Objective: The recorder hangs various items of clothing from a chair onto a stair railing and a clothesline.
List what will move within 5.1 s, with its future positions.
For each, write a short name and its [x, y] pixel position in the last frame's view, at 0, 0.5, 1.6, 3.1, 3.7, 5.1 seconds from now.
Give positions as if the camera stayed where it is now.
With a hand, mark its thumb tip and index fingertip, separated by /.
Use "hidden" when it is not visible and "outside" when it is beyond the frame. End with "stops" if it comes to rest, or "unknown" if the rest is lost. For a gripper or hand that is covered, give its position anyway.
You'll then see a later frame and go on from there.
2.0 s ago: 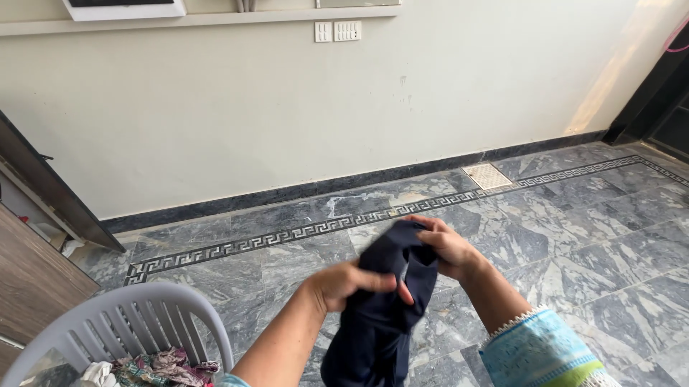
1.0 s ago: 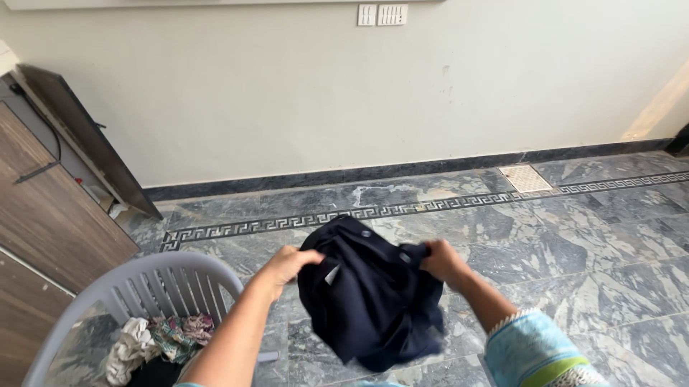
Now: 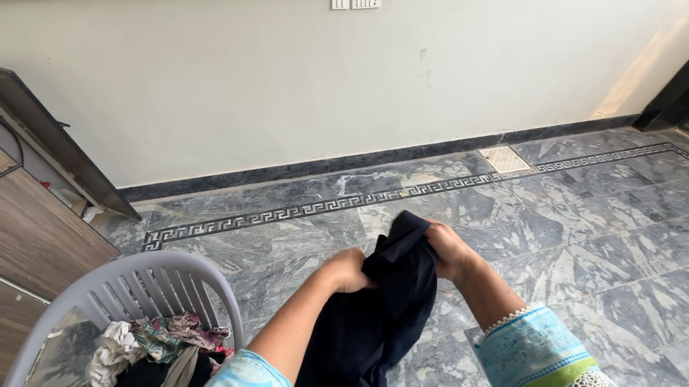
navy blue shirt: [377, 306] [389, 283] [382, 283] [402, 265] [399, 260] [383, 274]
left hand: [376, 288]/[368, 276] [351, 214]/[365, 215] [367, 244]/[343, 264] [378, 293]/[372, 291] [379, 244]/[403, 249] [326, 220]/[337, 213]
right hand: [413, 227]/[400, 230] [418, 220]/[433, 213] [413, 194]/[413, 204] [435, 192]/[416, 192] [446, 187]/[428, 185] [434, 175]/[421, 177]

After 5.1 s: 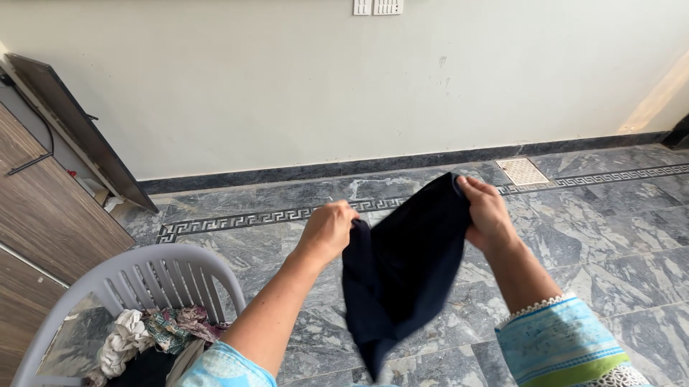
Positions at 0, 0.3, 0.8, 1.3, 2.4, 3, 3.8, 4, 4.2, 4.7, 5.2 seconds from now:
navy blue shirt: [401, 274] [406, 286] [358, 276] [373, 249] [360, 286] [377, 263] [367, 295] [350, 278] [351, 272] [349, 272] [374, 265]
left hand: [346, 218]/[357, 212] [362, 203]/[364, 202] [377, 182]/[361, 177] [345, 195]/[330, 183] [353, 234]/[343, 221] [363, 218]/[339, 209] [359, 193]/[361, 206] [358, 186]/[361, 202] [357, 179]/[356, 200] [333, 189]/[336, 196] [389, 253]/[371, 217]
right hand: [457, 178]/[443, 180] [444, 192]/[447, 189] [406, 207]/[400, 199] [400, 179]/[395, 174] [379, 219]/[380, 215] [401, 206]/[391, 202] [386, 217]/[393, 218] [373, 225]/[364, 242] [379, 221]/[368, 227] [461, 195]/[478, 169] [404, 198]/[394, 188]

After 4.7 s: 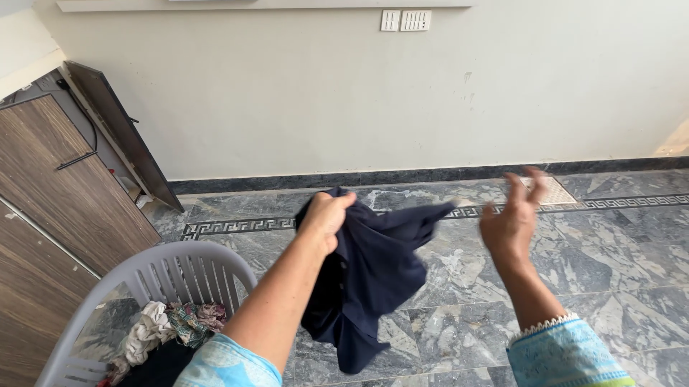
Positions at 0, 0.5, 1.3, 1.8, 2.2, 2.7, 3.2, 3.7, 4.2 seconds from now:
navy blue shirt: [364, 274] [389, 268] [372, 291] [357, 300] [368, 288] [364, 285] [365, 276] [386, 272] [369, 276]
left hand: [354, 192]/[356, 199] [405, 257]/[389, 221] [402, 207]/[399, 225] [379, 211]/[379, 222] [404, 211]/[392, 219] [393, 198]/[385, 208] [333, 198]/[318, 198] [328, 202]/[314, 200] [388, 186]/[389, 166]
right hand: [481, 205]/[500, 180] [423, 204]/[413, 194] [407, 248]/[407, 226] [397, 263]/[394, 272] [371, 292]/[363, 289] [375, 255]/[367, 249] [449, 227]/[444, 226] [502, 194]/[511, 192] [398, 290]/[406, 291]

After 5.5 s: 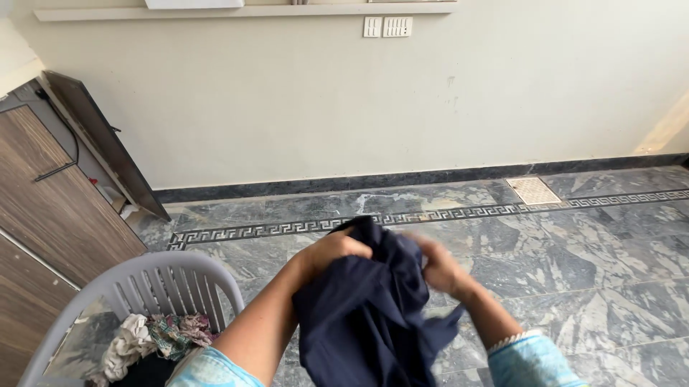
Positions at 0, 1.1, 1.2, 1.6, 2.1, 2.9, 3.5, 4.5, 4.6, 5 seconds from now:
navy blue shirt: [368, 310] [327, 246] [317, 249] [307, 270] [372, 266] [345, 243] [357, 231] [324, 237] [326, 232] [388, 155]
left hand: [367, 260]/[372, 256] [259, 157]/[267, 147] [250, 143]/[251, 134] [240, 196]/[227, 209] [335, 206]/[342, 199] [334, 176]/[322, 179] [322, 152]/[309, 157] [347, 146]/[327, 137] [331, 158]/[313, 143] [254, 68]/[263, 57]
right hand: [415, 261]/[400, 230] [384, 254]/[384, 233] [395, 260]/[389, 244] [383, 229]/[390, 218] [367, 226]/[371, 208] [374, 185]/[381, 179] [407, 164]/[399, 158] [378, 217]/[384, 226] [391, 194]/[390, 207] [435, 158]/[485, 130]

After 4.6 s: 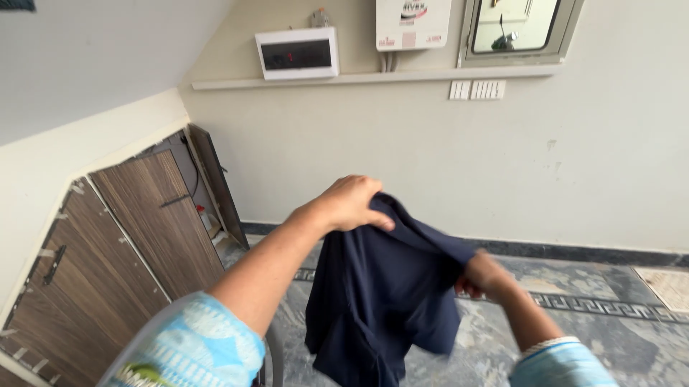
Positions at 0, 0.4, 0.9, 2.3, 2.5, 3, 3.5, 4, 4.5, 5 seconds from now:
navy blue shirt: [379, 290] [445, 227] [432, 205] [413, 7] outside outside outside outside outside outside
left hand: [389, 219]/[374, 203] [328, 137]/[337, 128] [282, 150]/[296, 142] outside outside outside outside outside outside outside
right hand: [457, 259]/[454, 273] [498, 236]/[561, 213] [506, 135]/[505, 119] outside outside outside outside outside outside outside

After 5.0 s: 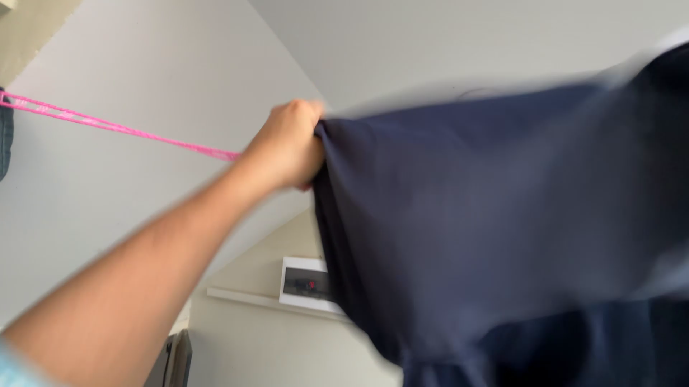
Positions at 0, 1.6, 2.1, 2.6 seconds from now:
navy blue shirt: [501, 236] [445, 238] [416, 255] [394, 225]
left hand: [322, 141]/[322, 145] [279, 132]/[274, 130] [218, 104]/[213, 105] [204, 100]/[198, 103]

